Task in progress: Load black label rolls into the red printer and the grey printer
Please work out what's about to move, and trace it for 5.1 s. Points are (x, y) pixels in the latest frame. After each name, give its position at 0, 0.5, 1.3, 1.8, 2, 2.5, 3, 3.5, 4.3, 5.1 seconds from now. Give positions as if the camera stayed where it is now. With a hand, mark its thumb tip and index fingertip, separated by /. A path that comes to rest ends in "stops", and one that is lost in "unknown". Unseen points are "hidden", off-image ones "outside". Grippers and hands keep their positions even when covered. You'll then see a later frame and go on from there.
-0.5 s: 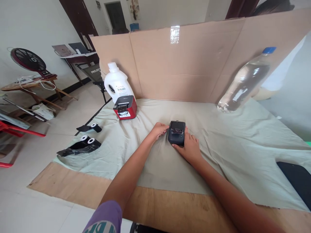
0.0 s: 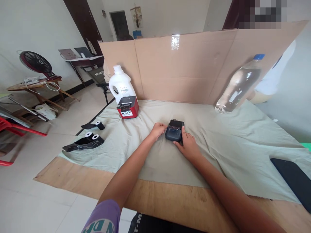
left hand: (168, 127)/(167, 129) (168, 128)/(168, 123) (163, 134)/(168, 129) (163, 135)/(167, 129) (163, 136)/(167, 128) (163, 135)/(167, 128) (163, 135)/(167, 129) (163, 135)/(166, 129) (163, 136)/(166, 128) (164, 130)/(167, 122)

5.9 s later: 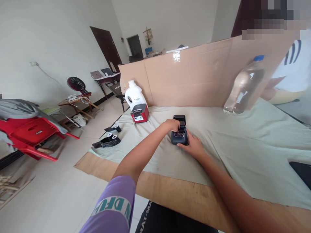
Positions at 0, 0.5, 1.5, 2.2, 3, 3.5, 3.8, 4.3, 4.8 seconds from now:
thin black label roll: hidden (142, 129) (123, 139) stops
black label roll with white core: (116, 139) (116, 139) (113, 141) (172, 130) (177, 135) (177, 136) (177, 137) (177, 140) (177, 141)
left hand: (177, 133)/(179, 131) (141, 131)/(138, 129) (116, 141)/(115, 136) (174, 129)/(172, 124) (177, 139)/(173, 133) (178, 141)/(180, 139) (177, 143)/(181, 144) (176, 144)/(180, 146) (177, 146)/(182, 148)
right hand: (178, 144)/(186, 130) (179, 143)/(185, 130) (178, 144)/(183, 130) (176, 129)/(174, 130) (182, 128)/(180, 128) (183, 122)/(185, 117) (180, 125)/(180, 125) (180, 130)/(181, 126) (180, 130)/(181, 126)

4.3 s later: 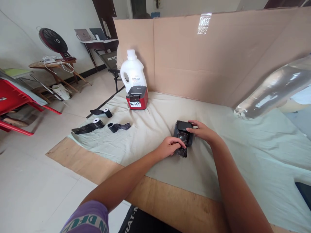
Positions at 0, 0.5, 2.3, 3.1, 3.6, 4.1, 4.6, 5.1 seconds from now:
grey portable printer: (183, 134) (184, 133) (264, 138) (262, 135) stops
red printer with black lid: (137, 98) (137, 98) (137, 98) (137, 98) (142, 97) (146, 96) (187, 112) (186, 126)
left hand: (181, 146)/(185, 149) (181, 147)/(187, 151) (260, 147)/(256, 128) (218, 111)/(219, 99) unknown
right hand: (187, 128)/(187, 122) (187, 128)/(187, 123) (291, 137)/(275, 135) (284, 124)/(292, 116) (143, 103)/(149, 94) unknown

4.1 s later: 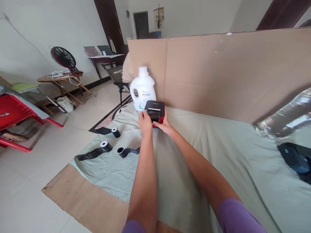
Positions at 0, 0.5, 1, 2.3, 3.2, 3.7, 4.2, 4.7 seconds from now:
red printer with black lid: (155, 112) (209, 135) (207, 149) (207, 151) (207, 151) (210, 151) stops
black label roll with white core: hidden hidden hidden hidden hidden (218, 162) (218, 162) (211, 152)
left hand: (144, 111)/(147, 111) (207, 146)/(205, 135) (208, 160)/(204, 147) (203, 163)/(204, 153) (198, 153)/(201, 154) (200, 158)/(204, 154) (197, 158)/(203, 154) (194, 159)/(203, 153)

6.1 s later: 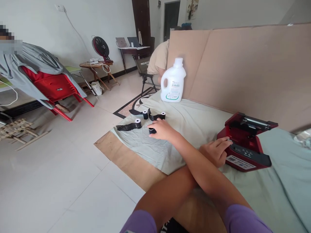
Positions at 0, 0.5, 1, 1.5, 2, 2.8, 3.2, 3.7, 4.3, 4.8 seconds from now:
red printer with black lid: (244, 145) (250, 147) (257, 148) (253, 148) (250, 150) (247, 149) (247, 149) (231, 126) (178, 102) (176, 105)
thin black label roll: (153, 130) (235, 136) (239, 144) (245, 150) hidden hidden hidden hidden hidden hidden
right hand: (151, 130)/(148, 126) (240, 134)/(228, 128) (242, 139)/(233, 137) (254, 135)/(246, 136) (268, 139)/(265, 136) (260, 148)/(255, 137) (265, 151)/(258, 139) (226, 138)/(241, 120) (173, 108)/(182, 98) (185, 114)/(189, 108)

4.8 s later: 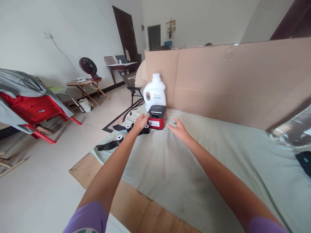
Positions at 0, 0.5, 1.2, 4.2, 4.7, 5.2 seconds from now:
grey portable printer: (305, 162) outside (272, 156) (235, 169) stops
left hand: (150, 117)/(148, 116) (143, 131)/(142, 132) (205, 175)/(203, 161) unknown
right hand: (167, 125)/(171, 118) outside (279, 164)/outside unknown

